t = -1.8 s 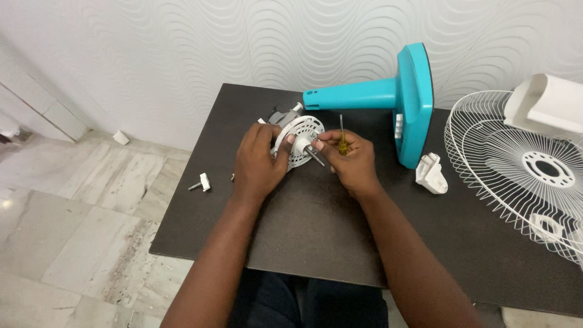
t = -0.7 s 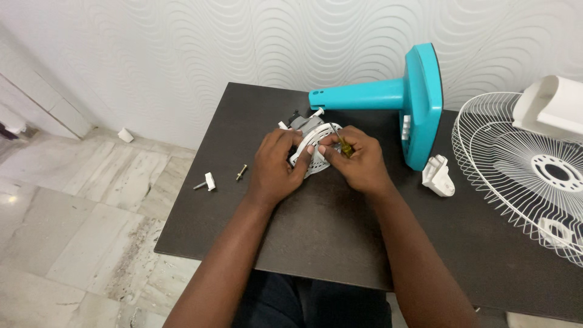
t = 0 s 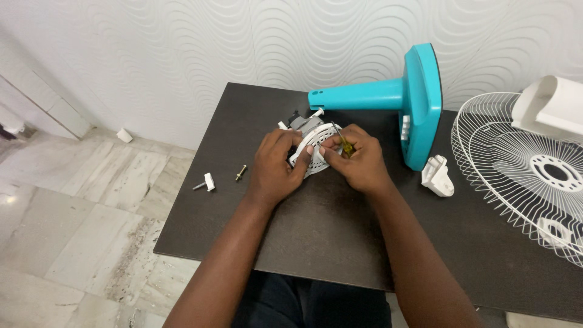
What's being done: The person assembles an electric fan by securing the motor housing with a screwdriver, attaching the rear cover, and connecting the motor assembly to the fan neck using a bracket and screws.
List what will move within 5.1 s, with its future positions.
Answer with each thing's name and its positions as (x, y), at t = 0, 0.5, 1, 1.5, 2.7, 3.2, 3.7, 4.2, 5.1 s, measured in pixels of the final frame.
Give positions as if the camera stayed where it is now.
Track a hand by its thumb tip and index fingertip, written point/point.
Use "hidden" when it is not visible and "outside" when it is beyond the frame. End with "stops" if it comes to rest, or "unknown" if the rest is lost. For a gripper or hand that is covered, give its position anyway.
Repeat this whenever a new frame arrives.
fan motor with round white vented plate: (312, 139) (311, 140) (312, 139) (310, 138) (311, 136) (308, 133) (291, 124) stops
yellow-handled screwdriver: (345, 144) (346, 144) (347, 141) (348, 138) (351, 144) (357, 132) (343, 137) (338, 138) (335, 134)
left hand: (311, 147)/(302, 143) (311, 148)/(302, 142) (312, 147)/(302, 143) (314, 153)/(301, 138) (316, 150)/(286, 135) (310, 145)/(287, 158) (297, 137)/(273, 148) (299, 149)/(273, 147) (298, 149)/(273, 147)
right hand: (322, 151)/(325, 149) (321, 150)/(324, 149) (321, 146)/(326, 149) (319, 144)/(325, 141) (347, 141)/(331, 136) (343, 129)/(346, 109) (339, 141)/(341, 130) (334, 140)/(336, 129) (333, 139)/(333, 127)

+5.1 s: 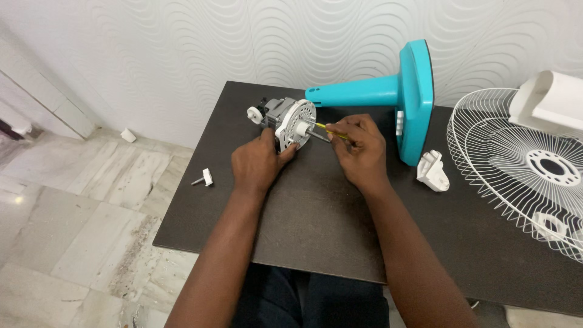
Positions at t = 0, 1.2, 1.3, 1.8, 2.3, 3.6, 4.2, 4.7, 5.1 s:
right hand: (330, 136)/(329, 124) (332, 129)/(342, 128) (329, 133)/(342, 129) (332, 138)/(343, 132) (334, 130)/(344, 128) (333, 130)/(345, 141) (332, 139)/(342, 132) (331, 135)/(339, 132) (327, 137)/(336, 131)

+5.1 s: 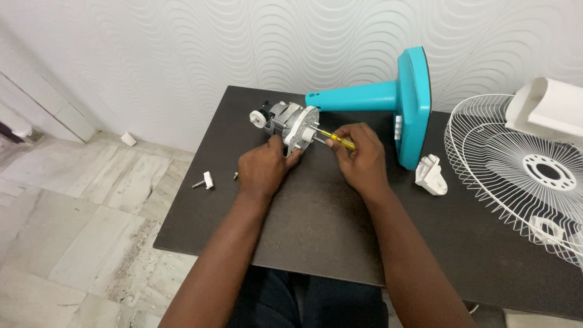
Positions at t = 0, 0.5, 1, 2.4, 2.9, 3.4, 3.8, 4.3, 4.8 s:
fan motor with round white vented plate: (292, 124) (295, 123) (298, 127) (299, 133) (294, 136) (293, 135) (306, 138) stops
yellow-handled screwdriver: (336, 138) (336, 137) (334, 138) (346, 146) (346, 148) (347, 146) (372, 159) stops
left hand: (302, 150)/(278, 153) (304, 151)/(279, 153) (306, 153)/(280, 155) (295, 153)/(273, 133) (292, 148)/(276, 122) (288, 144)/(276, 121) (375, 169)/(380, 153) (472, 176)/(475, 164) (463, 184)/(466, 175)
right hand: (329, 141)/(339, 136) (327, 141)/(338, 138) (331, 141)/(336, 133) (346, 155)/(352, 150) (343, 159)/(351, 149) (344, 157)/(358, 144) (389, 170)/(391, 161) (491, 170)/(484, 173) (522, 137)/(552, 120)

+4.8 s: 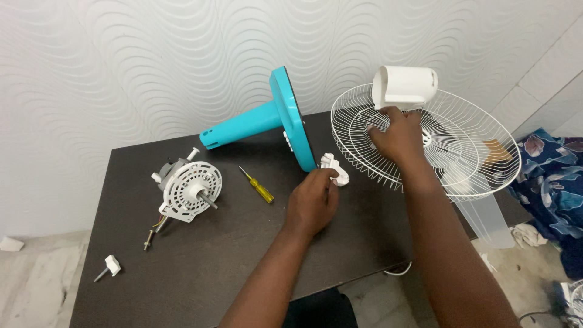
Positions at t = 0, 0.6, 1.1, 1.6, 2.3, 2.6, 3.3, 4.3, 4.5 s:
white cylindrical motor cover: (405, 87) (401, 84) (412, 85) (399, 86) (371, 135) (381, 149) (384, 145) (266, 196) (216, 186)
left hand: (335, 183)/(334, 175) (333, 186)/(333, 178) (335, 192)/(338, 181) (335, 190)/(338, 181) (330, 179)/(328, 172) (337, 181)/(327, 166) (330, 180)/(327, 173) (215, 202)/(198, 176) (149, 192)/(152, 169)
right hand: (369, 128)/(384, 109) (384, 116)/(374, 92) (390, 118)/(379, 93) (391, 112)/(390, 108) (397, 124)/(402, 126) (404, 134)/(411, 137) (423, 147)/(433, 144) (279, 190)/(288, 182) (233, 193)/(236, 169)

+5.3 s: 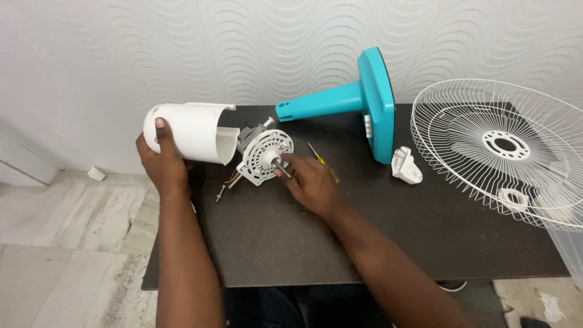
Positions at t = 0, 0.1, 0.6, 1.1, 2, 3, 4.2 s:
fan motor with round white vented plate: (264, 153) (264, 151) (274, 151) (277, 157) (294, 160) (281, 141) (267, 157)
white cylindrical motor cover: (191, 132) (188, 131) (188, 140) (199, 139) (239, 152) (231, 148) (240, 148)
left hand: (156, 116)/(152, 122) (154, 117)/(154, 124) (149, 118)/(148, 133) (164, 116)/(166, 136) (199, 122)/(213, 142) (190, 120)/(208, 141) (210, 120)/(231, 150)
right hand: (277, 173)/(282, 154) (280, 167)/(284, 151) (304, 151)/(301, 152) (310, 148)/(305, 148) (333, 143)/(325, 146) (318, 128)/(310, 130) (276, 161)/(281, 144)

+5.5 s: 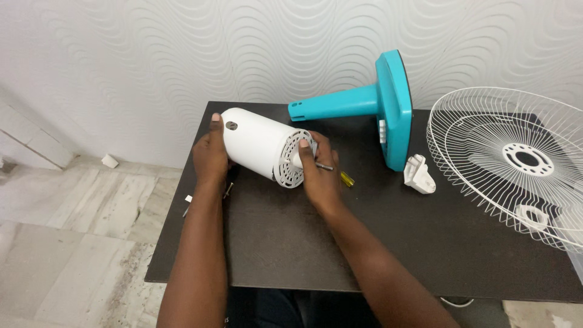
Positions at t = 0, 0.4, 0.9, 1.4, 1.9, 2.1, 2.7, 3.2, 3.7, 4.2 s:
fan motor with round white vented plate: (293, 159) (293, 161) (296, 154) (304, 152) (302, 153) (299, 153) (282, 159) (283, 160) stops
left hand: (216, 115)/(234, 142) (217, 116)/(232, 145) (211, 116)/(236, 131) (214, 120)/(232, 122) (223, 119)/(243, 130) (224, 118)/(243, 125) (214, 119)/(241, 122) (214, 120)/(242, 122) (216, 120)/(243, 123) (221, 122)/(248, 126)
right hand: (301, 140)/(304, 135) (302, 146)/(315, 141) (310, 145)/(315, 138) (314, 140)/(322, 131) (310, 144)/(316, 131) (309, 143)/(316, 131) (276, 155)/(307, 131) (271, 167)/(303, 145) (274, 170)/(302, 143) (277, 168)/(307, 135)

